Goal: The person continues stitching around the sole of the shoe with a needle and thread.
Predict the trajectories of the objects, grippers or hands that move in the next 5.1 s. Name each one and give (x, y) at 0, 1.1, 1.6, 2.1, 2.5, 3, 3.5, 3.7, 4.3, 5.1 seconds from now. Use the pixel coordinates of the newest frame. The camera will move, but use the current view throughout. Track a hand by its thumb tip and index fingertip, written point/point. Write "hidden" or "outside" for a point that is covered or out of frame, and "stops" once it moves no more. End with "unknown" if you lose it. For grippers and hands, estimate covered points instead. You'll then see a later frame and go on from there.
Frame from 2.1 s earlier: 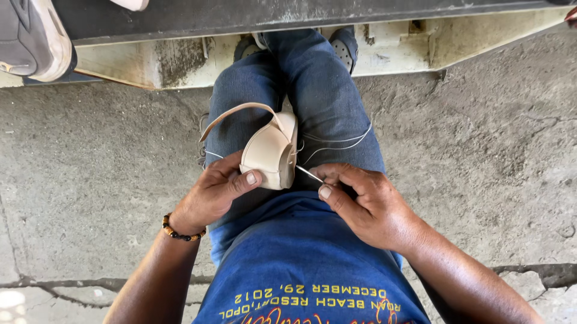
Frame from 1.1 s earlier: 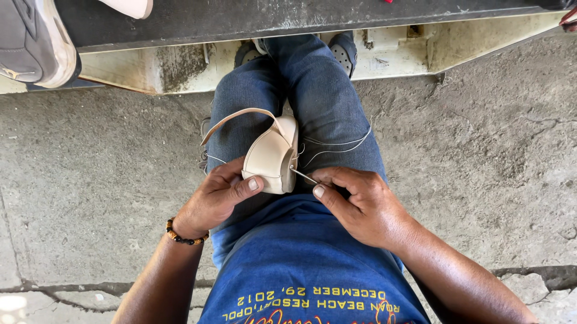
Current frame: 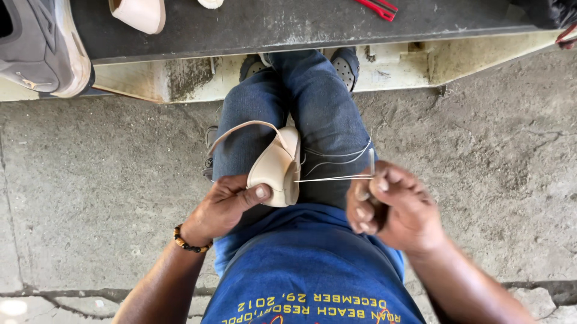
stitching awl needle: (372, 173) (318, 178) (322, 184) (322, 192) (324, 192) (328, 187) (327, 186) (323, 187) (335, 183) (332, 192)
white sewing thread: (334, 178) (314, 169) stops
left hand: (267, 191)/(272, 199) (227, 183)/(226, 166) (256, 191)/(261, 180) (260, 191)/(262, 182) stops
right hand: (377, 186)/(363, 202) (329, 186)/(323, 180) (333, 192)/(325, 186) (335, 204)/(323, 196) (336, 201)/(326, 197) (339, 197)/(330, 190) (337, 197)/(329, 191) (336, 198)/(327, 191) (349, 195)/(338, 188) (349, 202)/(340, 199)

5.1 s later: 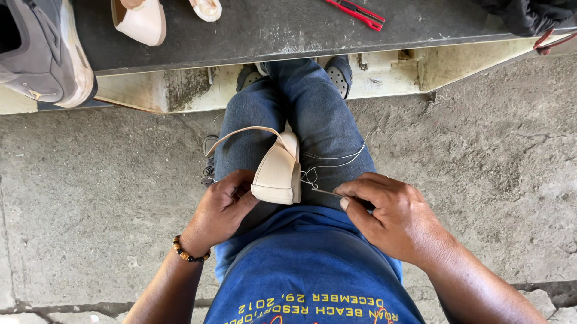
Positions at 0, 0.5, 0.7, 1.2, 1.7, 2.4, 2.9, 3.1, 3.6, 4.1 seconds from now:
stitching awl needle: (331, 193) (329, 193) (327, 196) (318, 201) (316, 201) (316, 200) (326, 196) (336, 189) (332, 193) (322, 188)
left hand: (263, 192)/(265, 186) (263, 190)/(265, 186) (263, 190)/(264, 185) (264, 189)/(264, 185) (262, 187)/(263, 184) (263, 185)/(266, 180) (253, 188)/(270, 190) (261, 198)/(267, 198) (259, 198)/(266, 201) (258, 198)/(263, 204)
right hand: (347, 202)/(338, 200) (346, 202)/(337, 200) (342, 205)/(334, 203) (331, 210)/(328, 210) (329, 209)/(328, 210) (329, 207)/(325, 208) (341, 205)/(331, 205) (348, 200)/(340, 195) (347, 202)/(338, 198) (344, 201)/(329, 206)

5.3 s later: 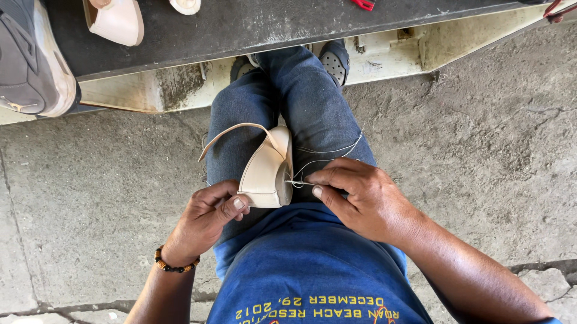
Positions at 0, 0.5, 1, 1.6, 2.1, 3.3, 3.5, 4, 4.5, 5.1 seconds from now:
beige flat shoe with ankle strap: (268, 169) (267, 170) (268, 169) (268, 171) (268, 171) (270, 171) (270, 171) (279, 171) (281, 168) (264, 167)
stitching awl needle: (305, 183) (305, 183) (346, 186) (369, 156) (364, 171) (328, 171) (307, 176) (306, 162) (317, 169) (304, 188)
white sewing thread: (307, 168) (305, 170) (311, 174) (317, 165) (315, 207) (306, 162) (331, 154) (305, 152) (292, 147) (310, 150)
left hand: (246, 201)/(250, 213) (246, 202)/(249, 212) (246, 200)/(250, 211) (226, 199)/(235, 183) (191, 204)/(190, 215) (248, 202)/(252, 203) (247, 200)/(251, 202) (259, 201)/(254, 202) (252, 222)/(245, 202) (264, 209)/(263, 189)
right hand: (317, 191)/(308, 186) (319, 191)/(311, 188) (349, 200)/(329, 195) (372, 167)/(362, 159) (357, 187)/(359, 221) (333, 183)/(311, 154) (315, 183)/(302, 181) (289, 202)/(334, 177) (315, 183)/(314, 175) (322, 209)/(303, 185)

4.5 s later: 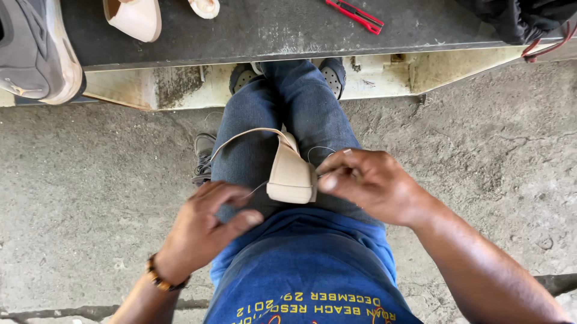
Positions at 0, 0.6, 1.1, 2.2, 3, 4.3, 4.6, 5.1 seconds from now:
beige flat shoe with ankle strap: (290, 172) (271, 170) (270, 170) (274, 160) (288, 153) (278, 156) stops
stitching awl needle: (325, 175) (313, 192) (308, 195) (303, 180) (322, 156) (329, 155) (319, 155) (324, 164)
white sewing thread: (317, 150) (332, 154) (332, 154) (332, 154) (249, 152) (318, 156) (316, 156) (321, 154)
left hand: (259, 222)/(252, 203) (268, 211)/(268, 192) (267, 212)/(268, 190) (287, 190)/(285, 180) (216, 174)/(228, 175) (257, 164)/(245, 179) (235, 171)/(225, 168) (257, 175)/(259, 166)
right hand: (323, 188)/(320, 181) (329, 212)/(312, 189) (324, 212)/(308, 193) (317, 198)/(306, 184) (333, 163)/(329, 165) (340, 166)/(332, 196) (332, 167)/(323, 160) (338, 173)/(329, 169)

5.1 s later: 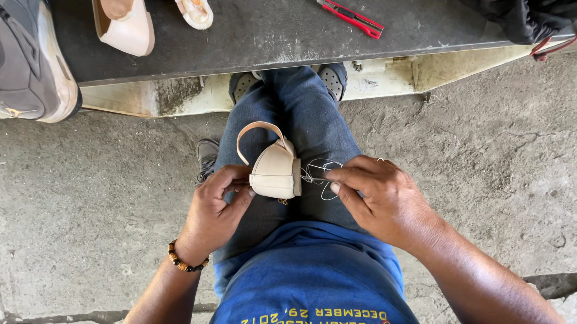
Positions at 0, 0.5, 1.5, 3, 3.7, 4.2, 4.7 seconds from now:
beige flat shoe with ankle strap: (275, 171) (275, 171) (272, 172) (270, 169) (292, 164) stops
stitching awl needle: (323, 179) (317, 176) (305, 169) (301, 190) (314, 178) (323, 174) (323, 176)
white sewing thread: (317, 173) (419, 139) (303, 179) (338, 156) (338, 156) (248, 180) (310, 199)
left hand: (254, 190)/(256, 180) (258, 189)/(261, 176) (236, 197)/(227, 211) (282, 203)/(280, 183) (313, 192)/(308, 179) (232, 195)/(210, 173) (249, 184)/(261, 178)
right hand: (337, 189)/(327, 184) outside (283, 196)/(317, 189) (332, 205)/(307, 189) (333, 196)/(333, 198) (338, 187)/(338, 184) (327, 188)/(327, 181)

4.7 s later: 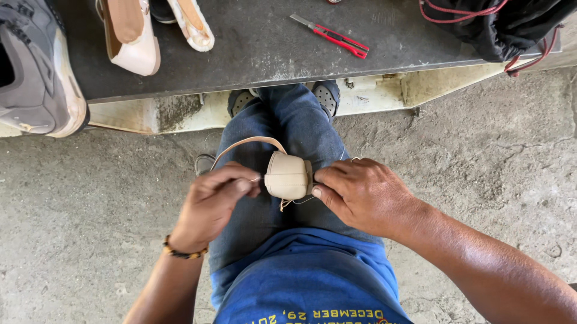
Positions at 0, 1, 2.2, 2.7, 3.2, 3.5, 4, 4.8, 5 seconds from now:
beige flat shoe with ankle strap: (288, 176) (268, 175) (269, 177) (259, 174) (258, 176) (267, 170) (267, 174) (281, 209) (285, 207)
stitching awl needle: (316, 183) (330, 174) (341, 196) (332, 190) (323, 182) (297, 161) (315, 164) (353, 179) (342, 179)
white sewing thread: (302, 200) (311, 183) (313, 184) (384, 158) (287, 175) (295, 167) (296, 168) (340, 176) (344, 171)
left hand: (246, 191)/(257, 185) (254, 187)/(257, 172) (250, 203)/(254, 181) (271, 192)/(274, 179) (197, 223)/(187, 238) (247, 202)/(246, 191) (252, 208)/(242, 207) (300, 169)/(307, 170) (310, 175)/(314, 166)
right hand: (320, 193)/(319, 188) (343, 185)/(332, 205) (350, 205)/(334, 208) (537, 201)/(528, 216) (328, 185)/(322, 195) (278, 192)/(314, 176) (303, 173)/(313, 170) (366, 196)/(353, 184) (355, 198)/(345, 178)

